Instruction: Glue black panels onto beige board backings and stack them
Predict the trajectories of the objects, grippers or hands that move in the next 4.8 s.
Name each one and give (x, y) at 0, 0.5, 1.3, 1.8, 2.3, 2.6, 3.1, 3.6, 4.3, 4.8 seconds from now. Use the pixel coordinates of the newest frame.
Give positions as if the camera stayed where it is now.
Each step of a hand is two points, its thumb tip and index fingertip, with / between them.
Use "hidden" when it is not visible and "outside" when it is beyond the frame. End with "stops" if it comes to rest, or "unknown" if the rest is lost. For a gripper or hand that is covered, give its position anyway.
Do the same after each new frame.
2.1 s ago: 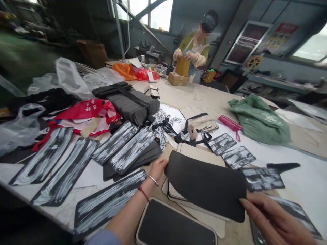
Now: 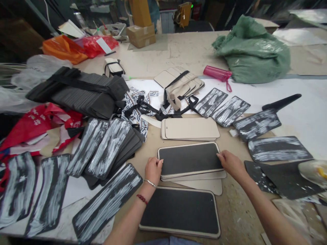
black glue-coated panel: (190, 159) (189, 159) (189, 161) (189, 159) (189, 160) (190, 160) (195, 158) (189, 179) (177, 217) (176, 215)
beige backing board: (190, 161) (190, 161) (190, 162) (189, 160) (189, 160) (190, 161) (195, 161) (189, 186) (176, 228) (176, 225)
left hand: (161, 160)/(160, 165) (161, 160)/(159, 165) (161, 161)/(158, 154) (161, 161)/(158, 152) (162, 161)/(161, 163) (164, 161)/(163, 160) (166, 159)/(165, 158) (154, 175)/(152, 173) (145, 211)/(143, 208) (146, 208)/(143, 206)
right hand: (219, 155)/(222, 159) (218, 155)/(222, 159) (219, 155)/(221, 155) (219, 155)/(222, 156) (219, 154)/(221, 156) (219, 154)/(222, 156) (229, 153)/(236, 155) (227, 178)/(235, 181) (216, 219)/(222, 221) (215, 220)/(219, 223)

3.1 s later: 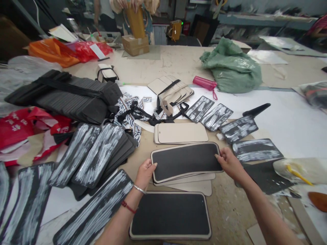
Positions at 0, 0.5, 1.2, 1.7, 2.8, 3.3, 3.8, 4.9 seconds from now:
black glue-coated panel: (186, 161) (180, 181) (171, 219) (169, 218) (170, 217) (171, 213) (170, 218) (169, 215)
beige backing board: (186, 163) (180, 184) (170, 225) (169, 223) (169, 220) (170, 216) (170, 221) (169, 216)
left hand: (159, 163)/(157, 162) (147, 179)/(145, 178) (137, 218)/(135, 215) (138, 216)/(135, 213) (139, 214)/(133, 216) unknown
right hand: (216, 155)/(221, 156) (215, 178)/(221, 181) (206, 219)/(212, 221) (206, 220)/(210, 223) (206, 215)/(205, 219) (205, 213)/(205, 219) (206, 213)/(206, 220) (240, 154)/(241, 155)

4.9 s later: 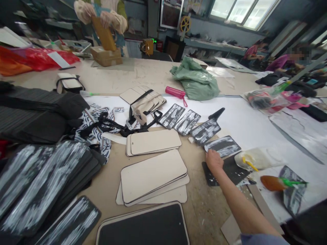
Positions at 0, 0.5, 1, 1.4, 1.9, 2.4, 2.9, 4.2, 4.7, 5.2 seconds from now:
black glue-coated panel: (223, 147) (209, 170) (171, 233) (152, 177) (154, 173) stops

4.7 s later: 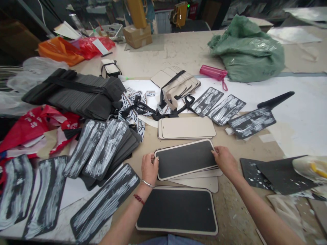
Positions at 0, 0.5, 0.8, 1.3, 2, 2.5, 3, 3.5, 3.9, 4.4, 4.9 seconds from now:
black glue-coated panel: (186, 159) (186, 159) (186, 160) (186, 161) (188, 159) (171, 163) (174, 175) (173, 172) (175, 171) (175, 175) (179, 203)
beige backing board: (186, 161) (186, 160) (186, 161) (187, 163) (190, 161) (173, 165) (174, 178) (173, 174) (175, 174) (174, 178) (178, 209)
left hand: (156, 158)/(155, 156) (156, 157)/(156, 157) (157, 158)/(158, 158) (168, 165)/(168, 161) (172, 162)/(173, 161) (161, 171)/(158, 169) (153, 176)/(152, 174) (148, 171)/(150, 170) (149, 171)/(150, 169) (148, 173)/(149, 170) (147, 199)/(149, 191)
right hand: (214, 151)/(215, 150) (214, 151)/(215, 150) (214, 152)/(215, 150) (213, 152)/(213, 151) (174, 180)/(172, 166) (183, 166)/(179, 159) unknown

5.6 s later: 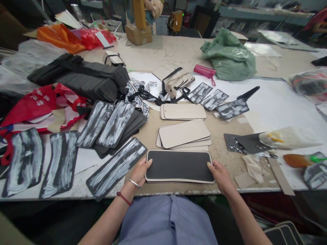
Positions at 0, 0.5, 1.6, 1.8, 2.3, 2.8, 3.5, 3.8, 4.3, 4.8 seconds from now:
black glue-coated panel: (179, 166) (177, 164) (179, 137) (179, 136) (179, 136) (179, 138) (179, 164) (177, 167) stops
beige backing board: (179, 167) (177, 165) (179, 137) (178, 136) (179, 136) (179, 139) (179, 164) (177, 168) stops
left hand: (155, 161)/(156, 156) (154, 158)/(155, 153) (158, 133)/(154, 138) (158, 136)/(153, 141) (158, 133)/(154, 137) unknown
right hand: (207, 163)/(204, 165) (203, 166)/(202, 170) (201, 138)/(206, 144) (201, 139)/(205, 144) (200, 139)/(205, 145) (199, 139)/(205, 144) (207, 168)/(214, 176) (205, 172)/(211, 180) (206, 157)/(208, 161) (144, 147)/(142, 146)

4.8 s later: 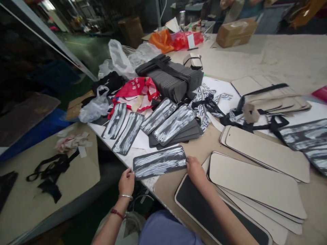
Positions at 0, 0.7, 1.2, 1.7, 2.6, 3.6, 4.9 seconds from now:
black glue-coated panel: (160, 161) (172, 166) (274, 238) (256, 194) (253, 180) (252, 181) (262, 184)
left hand: (133, 172)/(133, 170) (166, 194)/(164, 188) unknown
right hand: (188, 162)/(186, 159) (169, 176)/(173, 184) unknown

